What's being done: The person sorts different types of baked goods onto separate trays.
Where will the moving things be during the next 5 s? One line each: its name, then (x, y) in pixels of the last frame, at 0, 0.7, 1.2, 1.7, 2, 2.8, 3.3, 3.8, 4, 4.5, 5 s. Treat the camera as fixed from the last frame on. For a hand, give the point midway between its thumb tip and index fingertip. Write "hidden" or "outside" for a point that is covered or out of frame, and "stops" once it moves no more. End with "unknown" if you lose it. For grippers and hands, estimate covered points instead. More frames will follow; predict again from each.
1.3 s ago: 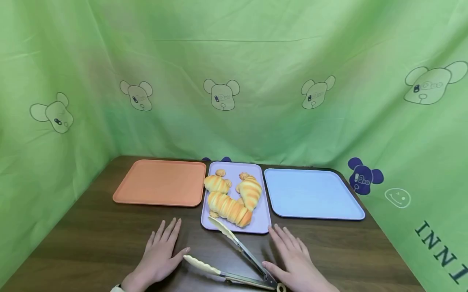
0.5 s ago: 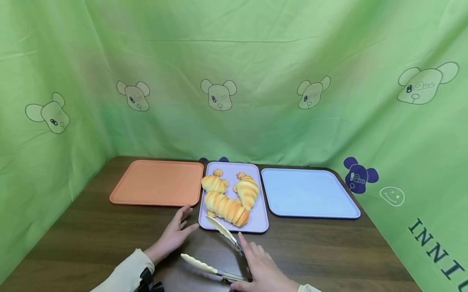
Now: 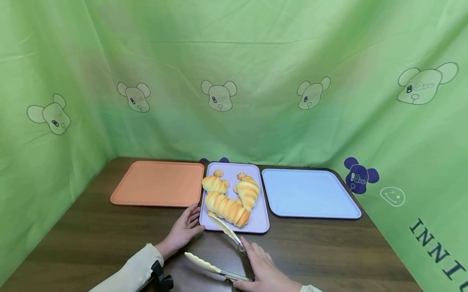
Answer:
metal tongs with cream tips: (230, 258) (249, 222) (246, 197) (239, 188) (236, 185) (234, 188) (234, 188) (238, 182) (243, 180) (260, 179) (282, 181)
short striped bread roll: (215, 185) (215, 185) (215, 185) (215, 185) (215, 185) (214, 184) (214, 184) (218, 176) (223, 172) (242, 167) (262, 168)
right hand: (248, 258) (271, 226) (264, 198) (254, 189) (252, 187) (251, 191) (250, 192) (256, 185) (262, 183) (278, 181) (296, 183)

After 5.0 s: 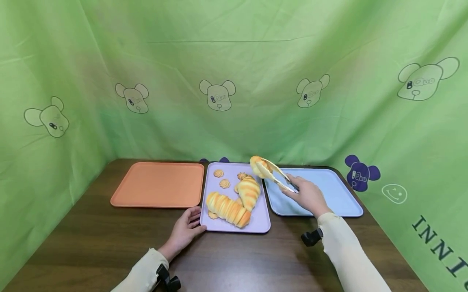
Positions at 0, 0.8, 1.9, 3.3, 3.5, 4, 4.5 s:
metal tongs with cream tips: (282, 180) (310, 186) (344, 191) (347, 192) (347, 193) (336, 188) (320, 191)
short striped bread roll: (262, 167) (293, 175) (328, 178) stops
right hand: (297, 182) (326, 191) (359, 192) (362, 195) (361, 195) (352, 192) (333, 195)

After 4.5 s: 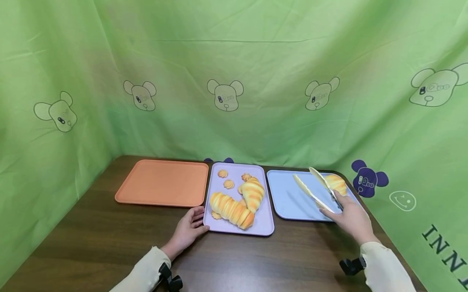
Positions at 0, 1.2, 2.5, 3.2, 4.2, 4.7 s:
metal tongs with cream tips: (325, 195) (274, 214) (256, 223) (256, 224) (259, 219) (271, 211)
long ridged bread loaf: (232, 210) (232, 210) (232, 210) (232, 209) (235, 204) (248, 195)
right hand: (339, 200) (296, 218) (276, 226) (275, 227) (279, 224) (291, 218)

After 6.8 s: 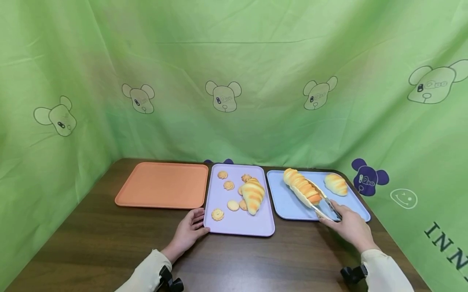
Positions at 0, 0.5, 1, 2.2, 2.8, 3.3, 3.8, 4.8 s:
metal tongs with cream tips: (322, 204) (331, 205) (336, 205) (334, 203) (324, 199) (300, 200) (285, 203) (272, 207)
long ridged bread loaf: (303, 187) (313, 187) (318, 186) stops
right hand: (338, 209) (345, 207) (350, 207) (350, 207) (340, 203) (318, 206) (304, 209) (291, 212)

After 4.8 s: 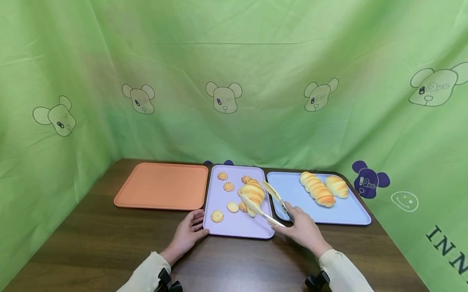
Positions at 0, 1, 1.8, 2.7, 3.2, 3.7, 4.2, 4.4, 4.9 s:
metal tongs with cream tips: (272, 209) (271, 211) (271, 212) (276, 208) (288, 207) (300, 205) (307, 204) stops
tapered striped croissant: (253, 196) (253, 197) (253, 196) (258, 192) (268, 190) (281, 189) (288, 189) stops
right hand: (291, 214) (289, 216) (290, 216) (295, 213) (304, 212) (316, 210) (322, 209) stops

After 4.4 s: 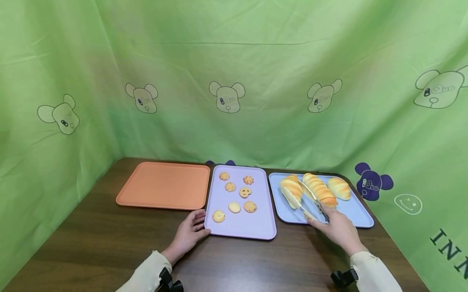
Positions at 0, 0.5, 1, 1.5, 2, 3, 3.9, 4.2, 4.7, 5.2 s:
metal tongs with cream tips: (311, 205) (310, 206) (311, 207) (310, 206) (311, 205) (283, 202) (255, 192) (247, 189) (239, 185) (236, 184)
right hand: (326, 211) (326, 213) (325, 212) (326, 211) (328, 210) (301, 207) (274, 197) (267, 193) (257, 189) (254, 188)

